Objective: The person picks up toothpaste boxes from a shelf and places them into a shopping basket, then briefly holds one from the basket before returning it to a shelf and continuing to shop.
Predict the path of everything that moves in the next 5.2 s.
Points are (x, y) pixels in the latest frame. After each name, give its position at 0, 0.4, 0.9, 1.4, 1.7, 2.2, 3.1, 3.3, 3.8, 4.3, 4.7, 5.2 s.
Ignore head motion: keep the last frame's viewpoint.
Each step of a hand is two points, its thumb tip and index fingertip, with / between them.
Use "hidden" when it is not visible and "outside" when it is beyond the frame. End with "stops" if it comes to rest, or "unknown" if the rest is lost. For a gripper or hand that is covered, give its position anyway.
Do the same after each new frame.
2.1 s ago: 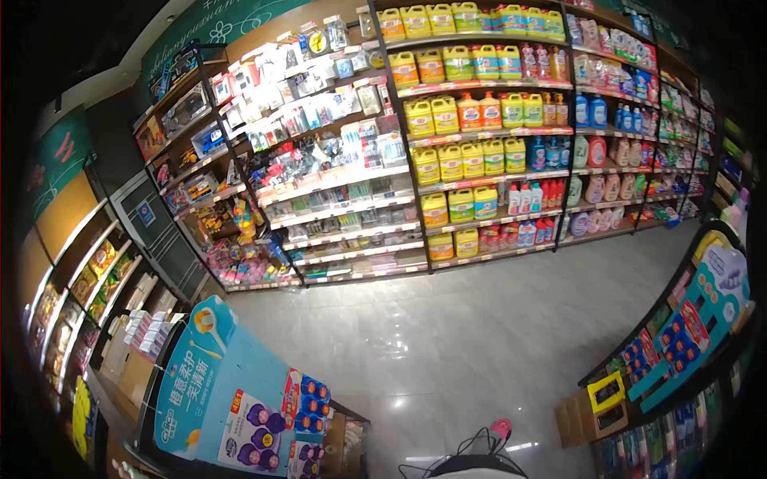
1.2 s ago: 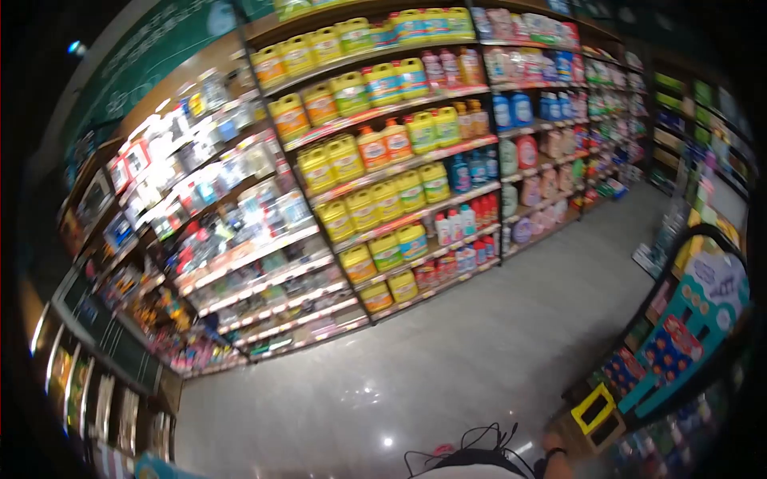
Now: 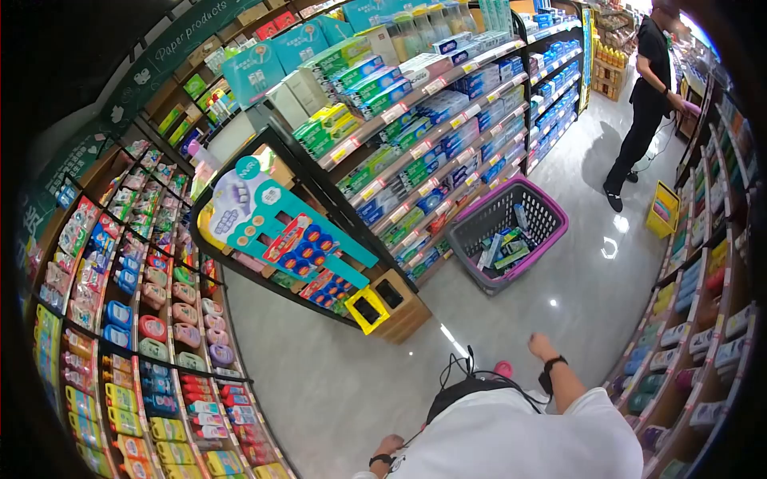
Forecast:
blue and white Crest toothpaste box: hidden hidden hidden hidden hidden hidden hidden hidden (516, 211) (500, 193) (465, 174) (486, 179)
left hand: (403, 442)/(403, 440) (418, 429)/(418, 429) (422, 286)/(421, 289) (465, 236)/(464, 237) (488, 241)/(485, 244) (505, 227)/(503, 230) (518, 207)/(516, 204) (517, 211)/(514, 210) (507, 212)/(512, 218) (487, 194)/(485, 197) (452, 184)/(432, 182) (474, 188)/(457, 185)
right hand: (531, 343)/(533, 342) (560, 360)/(562, 360) (570, 354)/(572, 356) (552, 246)/(554, 248) (550, 230)/(550, 232) (539, 220)/(539, 220) (518, 208)/(519, 206) (519, 211)/(520, 208) (531, 212)/(525, 208) (523, 199)/(519, 193) (498, 179)/(490, 163) (521, 177)/(516, 175)

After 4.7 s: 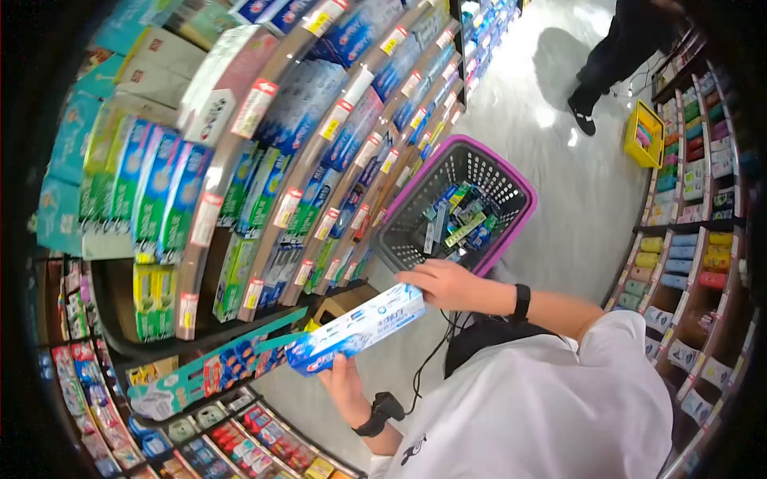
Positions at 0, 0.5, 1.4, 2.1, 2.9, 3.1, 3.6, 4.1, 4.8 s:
blue and white Crest toothpaste box: (356, 329) (390, 368) (536, 295) (529, 215) (314, 118) (305, 109) stops
left hand: (341, 356)/(312, 335) (372, 408)/(347, 388) (518, 384)/(499, 372) (515, 291)/(484, 278) (294, 159)/(258, 161) (283, 149)/(254, 145) (286, 151)/(261, 140) (306, 201)/(283, 186) (493, 328)/(487, 330)
right hand: (419, 293)/(399, 277) (459, 333)/(449, 329) (608, 234)/(581, 222) (587, 162)/(564, 161) (360, 86)/(354, 67) (341, 82)/(337, 63) (333, 79)/(322, 50) (405, 100)/(390, 72) (617, 223)/(614, 220)

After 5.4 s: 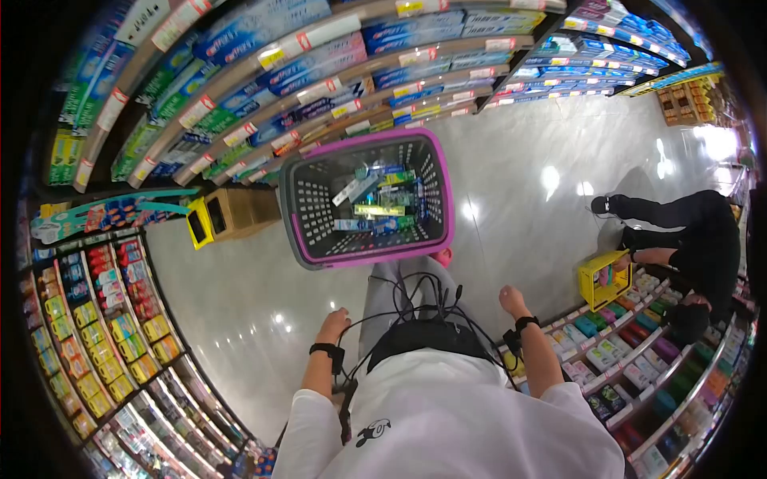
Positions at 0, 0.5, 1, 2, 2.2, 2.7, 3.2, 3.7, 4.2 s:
green and blue Darlie toothpaste box: (393, 224) (393, 224) (393, 224) (393, 224) (393, 224) (387, 209) (385, 218) (349, 233) (224, 344)
left hand: (348, 319)/(346, 313) (329, 270)/(331, 269) (347, 227)/(349, 230) (378, 230)/(376, 221) (378, 230)/(375, 225) (377, 219)/(370, 210) (309, 274)/(309, 266) (247, 355)/(245, 350) (211, 374)/(217, 363)
right hand: (501, 292)/(501, 292) (424, 244)/(424, 241) (392, 238)/(395, 237) (375, 230)/(375, 224) (374, 226)/(374, 224) (376, 207)/(374, 205) (399, 217)/(401, 213) (361, 267)/(373, 258) (236, 367)/(237, 352)

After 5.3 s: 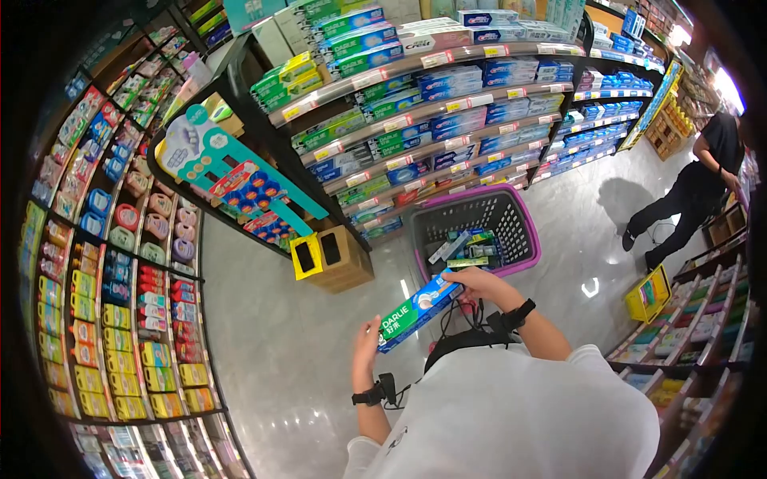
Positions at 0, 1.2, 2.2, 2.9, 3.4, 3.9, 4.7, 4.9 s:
green and blue Darlie toothpaste box: (418, 310) (404, 252) (364, 228) (424, 212) (418, 215) (387, 232) (378, 223) (377, 230)
left hand: (376, 317)/(377, 323) (380, 262)/(371, 264) (334, 235)/(331, 227) (405, 214)/(393, 203) (399, 227)/(390, 215) (372, 249)/(367, 240) (357, 231)/(358, 221) (357, 235)/(359, 225)
right hand: (445, 276)/(449, 289) (437, 222)/(434, 225) (395, 206)/(400, 205) (459, 197)/(459, 201) (447, 195)/(450, 199) (400, 212)/(408, 214) (390, 211)/(402, 221) (390, 218)/(403, 228)

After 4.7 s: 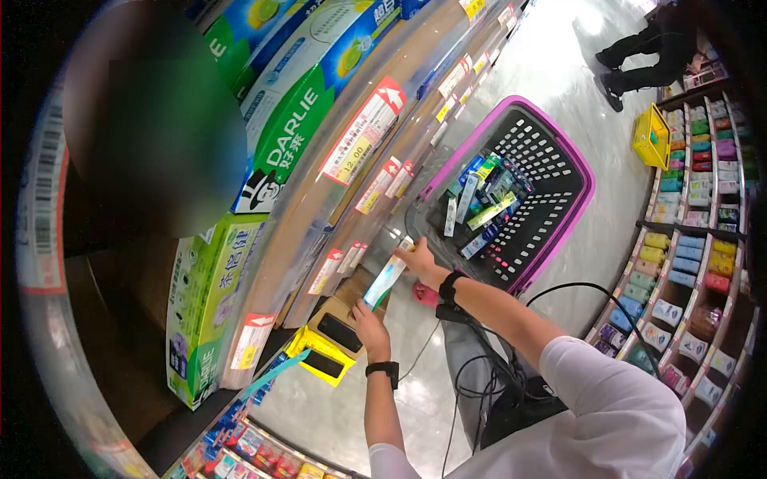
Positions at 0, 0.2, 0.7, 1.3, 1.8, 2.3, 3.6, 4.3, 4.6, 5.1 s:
green and blue Darlie toothpaste box: (387, 277) (391, 285) (371, 267) (363, 253) (357, 257) hidden hidden hidden hidden hidden
left hand: (371, 315)/(361, 301) (376, 320)/(366, 305) (366, 297)/(346, 293) (357, 280)/(348, 279) (352, 282)/(342, 282) (348, 277)/(348, 274) (365, 288)/(350, 285) (446, 319)/(442, 313) (461, 303)/(456, 297) (468, 286)/(462, 270)
right hand: (393, 249)/(413, 244) (397, 255)/(421, 252) (387, 240)/(414, 231) (373, 228)/(391, 220) (371, 225)/(381, 212) (366, 232)/(373, 213) (389, 240)/(380, 230) (511, 224)/(510, 223) (537, 245)/(537, 239) (536, 258)/(532, 252)

